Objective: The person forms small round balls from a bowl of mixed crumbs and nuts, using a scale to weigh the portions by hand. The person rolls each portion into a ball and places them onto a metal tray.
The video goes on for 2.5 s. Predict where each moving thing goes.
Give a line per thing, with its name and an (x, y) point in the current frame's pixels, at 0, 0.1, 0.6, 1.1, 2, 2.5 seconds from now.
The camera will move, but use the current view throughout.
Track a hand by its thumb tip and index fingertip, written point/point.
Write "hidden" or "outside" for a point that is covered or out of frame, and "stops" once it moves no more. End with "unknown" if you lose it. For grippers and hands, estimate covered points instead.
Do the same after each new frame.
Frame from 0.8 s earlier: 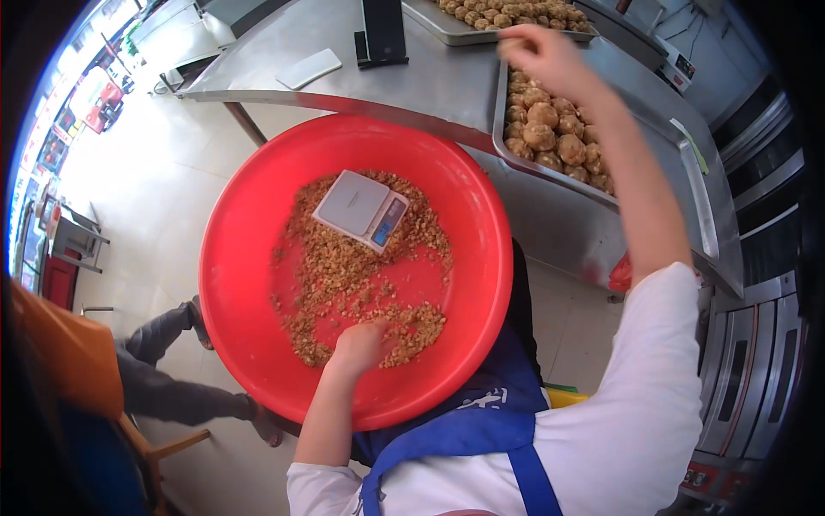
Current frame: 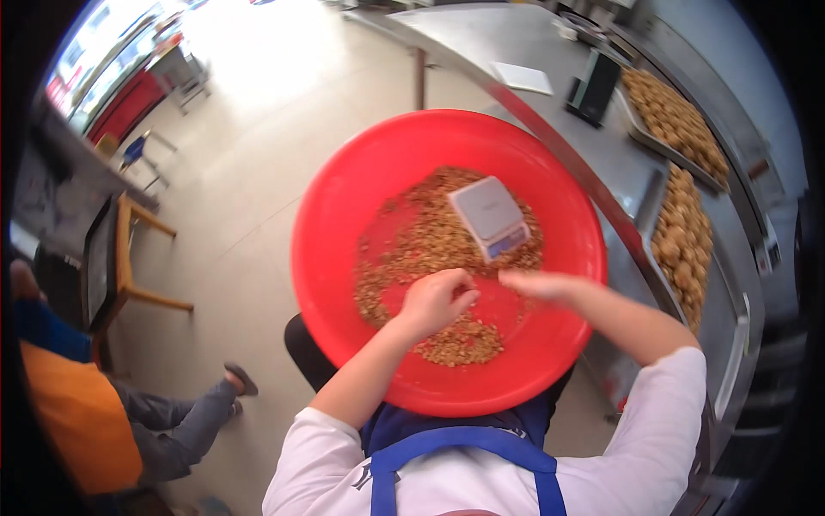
handful of crumb and nut mixture: hidden hidden hidden (432, 255) (425, 271) hidden
left hand: (474, 295)/(469, 288) (474, 290)/(468, 284) (484, 288)/(479, 280) (399, 239)/(415, 239) (403, 246)/(451, 254) (403, 251)/(425, 244)
right hand: (500, 275)/(495, 282) (474, 322)/(498, 319) (392, 356)/(390, 344) (434, 256)/(433, 260) (423, 272)/(425, 267) (411, 278)/(401, 254)

